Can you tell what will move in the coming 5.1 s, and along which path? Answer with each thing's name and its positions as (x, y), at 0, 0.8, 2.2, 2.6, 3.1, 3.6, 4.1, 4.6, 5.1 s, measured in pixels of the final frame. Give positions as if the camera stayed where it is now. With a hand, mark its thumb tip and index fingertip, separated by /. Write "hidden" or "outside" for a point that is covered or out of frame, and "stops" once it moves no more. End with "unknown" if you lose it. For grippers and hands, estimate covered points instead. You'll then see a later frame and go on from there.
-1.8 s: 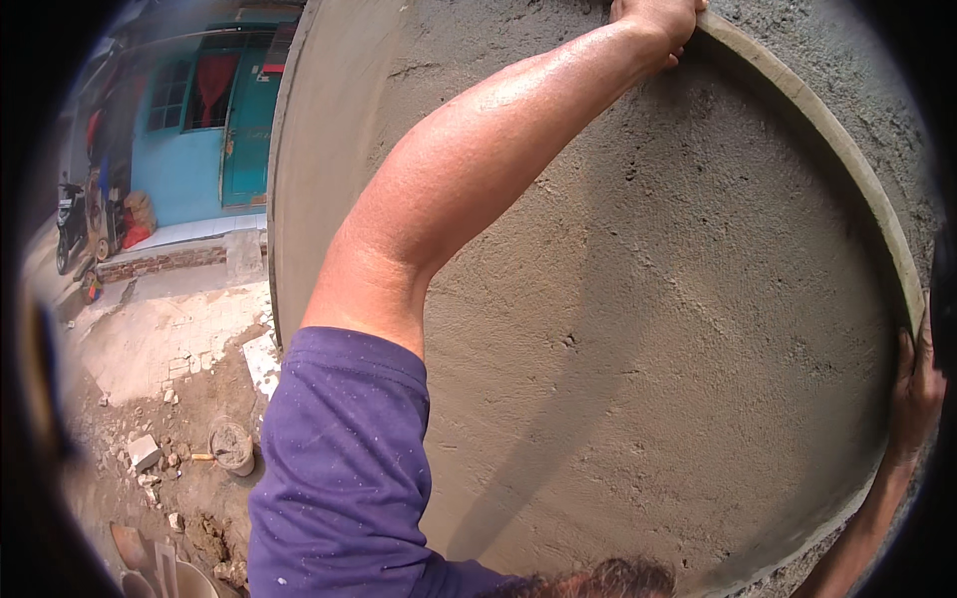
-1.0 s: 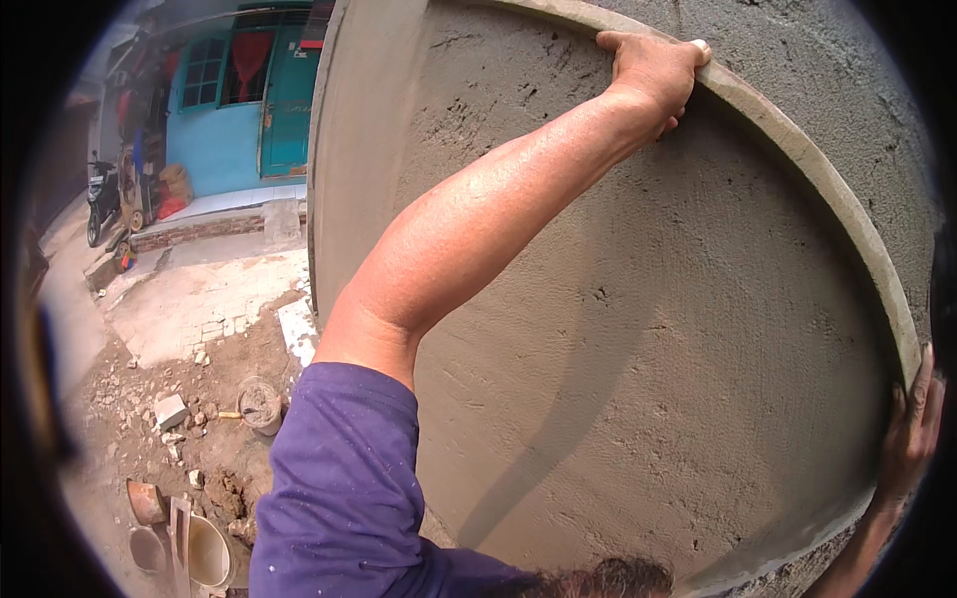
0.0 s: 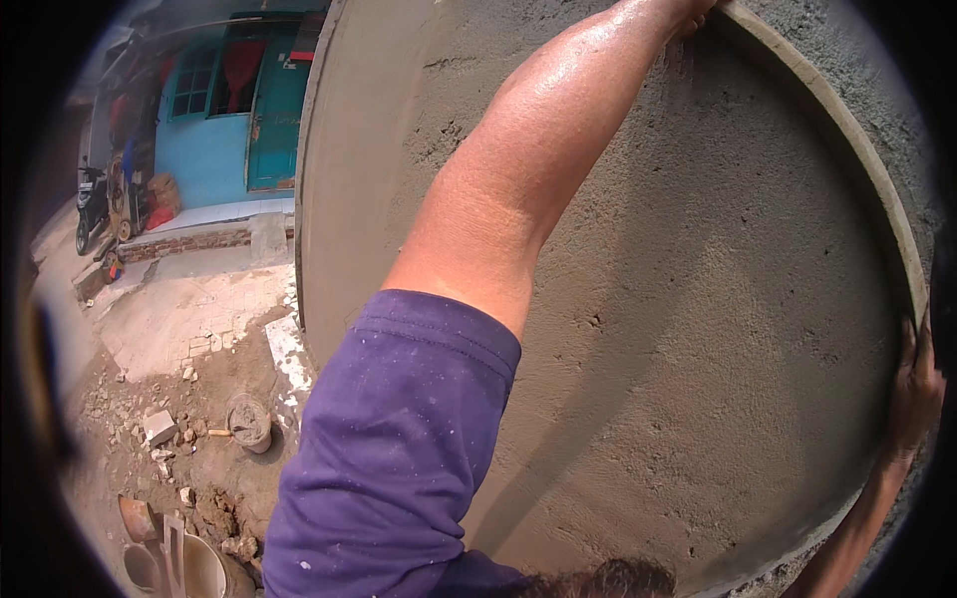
long straightedge screed bar: (743, 16) (675, 193) (747, 197) (786, 73) (818, 32) (822, 26) (835, 110) (834, 173) (852, 58)
left hand: (716, 10)/(661, 6) (666, 168)/(584, 147) (759, 194)/(656, 160) (773, 62)/(678, 34) outside (788, 12)/(765, 16) (823, 81)/(792, 72) (815, 123)/(737, 83) (809, 19)/(772, 16)

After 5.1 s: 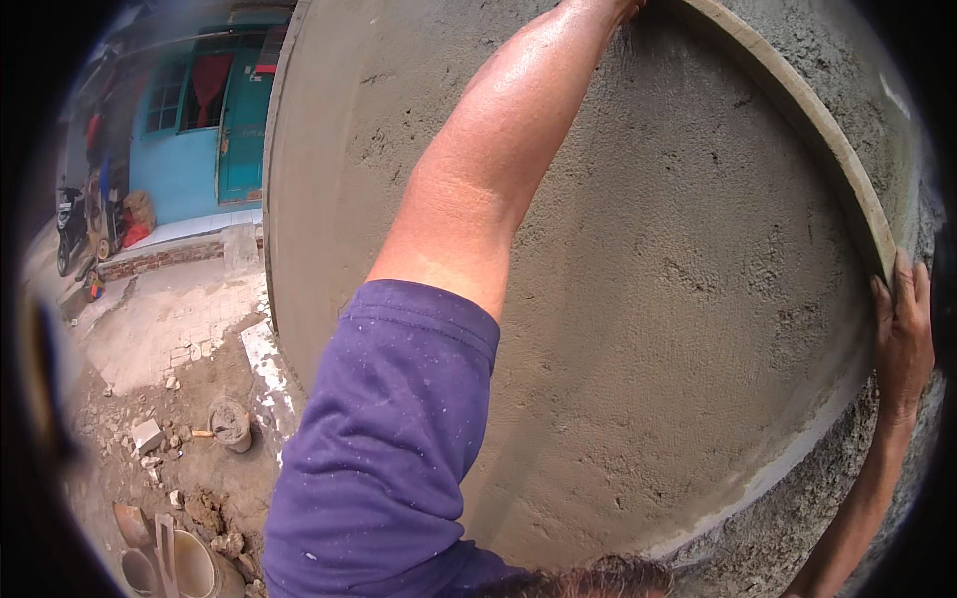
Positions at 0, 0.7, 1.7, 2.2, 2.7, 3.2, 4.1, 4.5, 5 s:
long straightedge screed bar: (718, 15) (642, 214) (474, 543) (377, 540) (341, 516) (401, 577) (687, 258) (731, 165) (734, 41)
left hand: outside (633, 178)/(594, 172) (482, 546)/(456, 534) outside/(215, 592) (342, 554)/(348, 565) (417, 568)/(420, 575) (703, 253)/(615, 217) (716, 123)/(644, 115) outside
right hand: (891, 296)/(904, 259) (799, 470)/(823, 442) outside (459, 597)/(481, 594) (438, 550)/(436, 536) outside (790, 516)/(814, 502) (834, 462)/(859, 448) (869, 368)/(893, 350)

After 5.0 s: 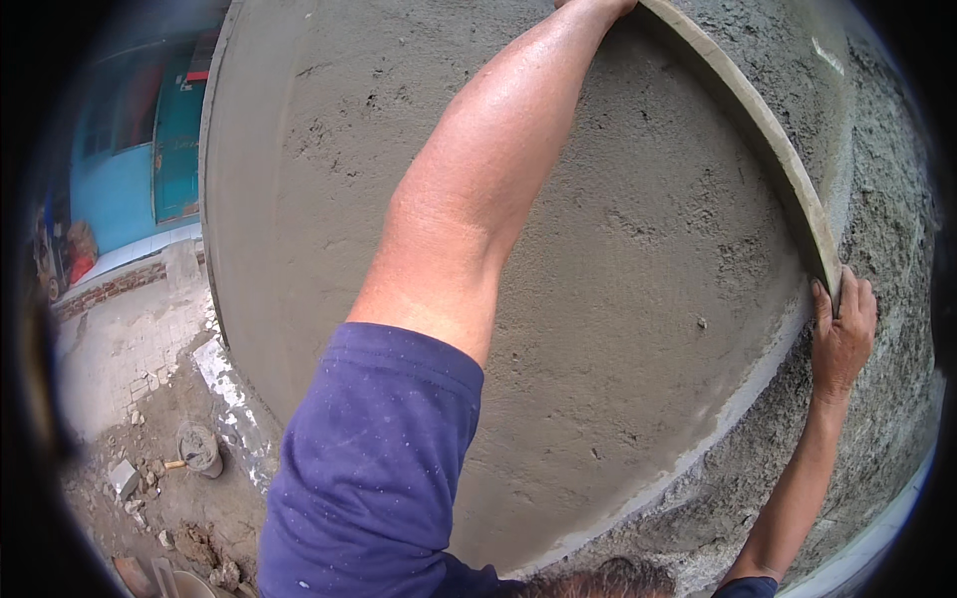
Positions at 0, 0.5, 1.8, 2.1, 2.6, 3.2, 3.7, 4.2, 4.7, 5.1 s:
long straightedge screed bar: (673, 18) (728, 32) (870, 235) (882, 176) (890, 192) (864, 180) (846, 215) (770, 233) (743, 214) (755, 70)
left hand: outside outside (874, 197)/(819, 145) (880, 161)/(823, 104) (896, 188)/(843, 125) (864, 149)/(799, 90) (839, 171)/(766, 117) (780, 213)/(689, 171) (759, 206)/(665, 167) (736, 37)/(644, 2)
right hand: (831, 300)/(852, 281) (847, 321)/(867, 304) (877, 462)/(894, 446) (887, 428)/(903, 410) (880, 441)/(896, 422) (870, 432)/(887, 413) (880, 436)/(896, 418) (849, 457)/(867, 435) (854, 440)/(871, 419) (872, 359)/(889, 335)

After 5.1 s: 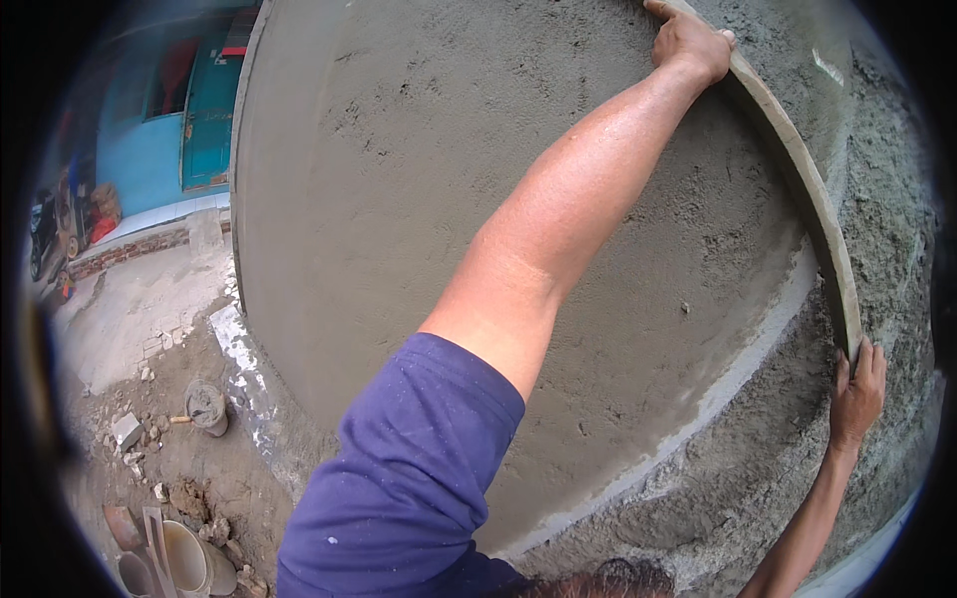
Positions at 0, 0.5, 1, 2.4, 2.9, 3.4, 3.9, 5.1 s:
long straightedge screed bar: (740, 69) (754, 162) (618, 325) (701, 13) (798, 146) (650, 237) (469, 296) (739, 64)
left hand: (725, 37)/(639, 0) (748, 137)/(665, 87) (656, 346)/(587, 313) outside (799, 142)/(724, 73) (668, 255)/(595, 215) (484, 296)/(440, 298) (717, 46)/(651, 13)
right hand: (848, 356)/(866, 334) (821, 429)/(841, 410) (796, 486)/(807, 471) (843, 309)/(861, 293) (823, 439)/(842, 425) (781, 477)/(799, 456) (743, 420)/(746, 398) (840, 375)/(858, 357)

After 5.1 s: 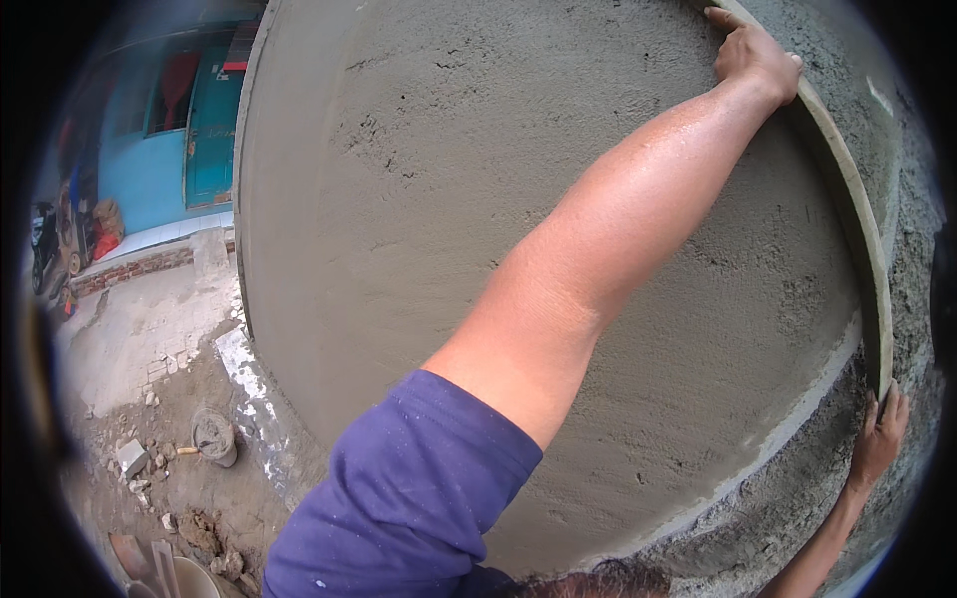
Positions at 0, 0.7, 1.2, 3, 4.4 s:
long straightedge screed bar: (804, 90) (906, 266) (782, 269) (761, 156) (707, 382)
left hand: (788, 70)/(718, 28) (915, 258)/(880, 166) (796, 259)/(733, 210) (751, 141)/(661, 103) (751, 409)/(702, 358)
right hand: (882, 402)/(898, 384) (844, 505)/(860, 495) (823, 501)/(843, 483) (871, 429)/(887, 408) (789, 549)/(807, 532)

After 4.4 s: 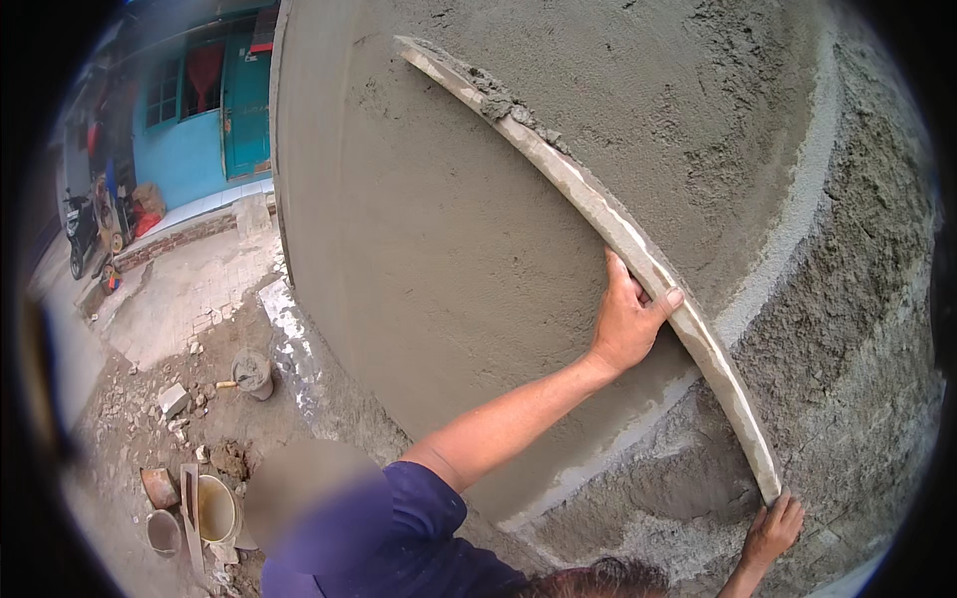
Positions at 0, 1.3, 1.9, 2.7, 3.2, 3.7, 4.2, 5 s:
long straightedge screed bar: (656, 278) (838, 71) (642, 386) (458, 527) (394, 507) (341, 545) (315, 513) (337, 437)
left hand: (680, 291)/(630, 241) (826, 62)/outside (686, 438)/(650, 394) outside/(278, 583) outside outside (344, 550)/(346, 551) (388, 501)/(397, 519)
right hand: (771, 507)/(792, 490) (845, 414)/(862, 415) (749, 560)/(764, 554) (554, 589)/(574, 580) (507, 547)/(514, 531) (430, 561)/(426, 558) (383, 552)/(381, 546) (380, 478)/(385, 458)

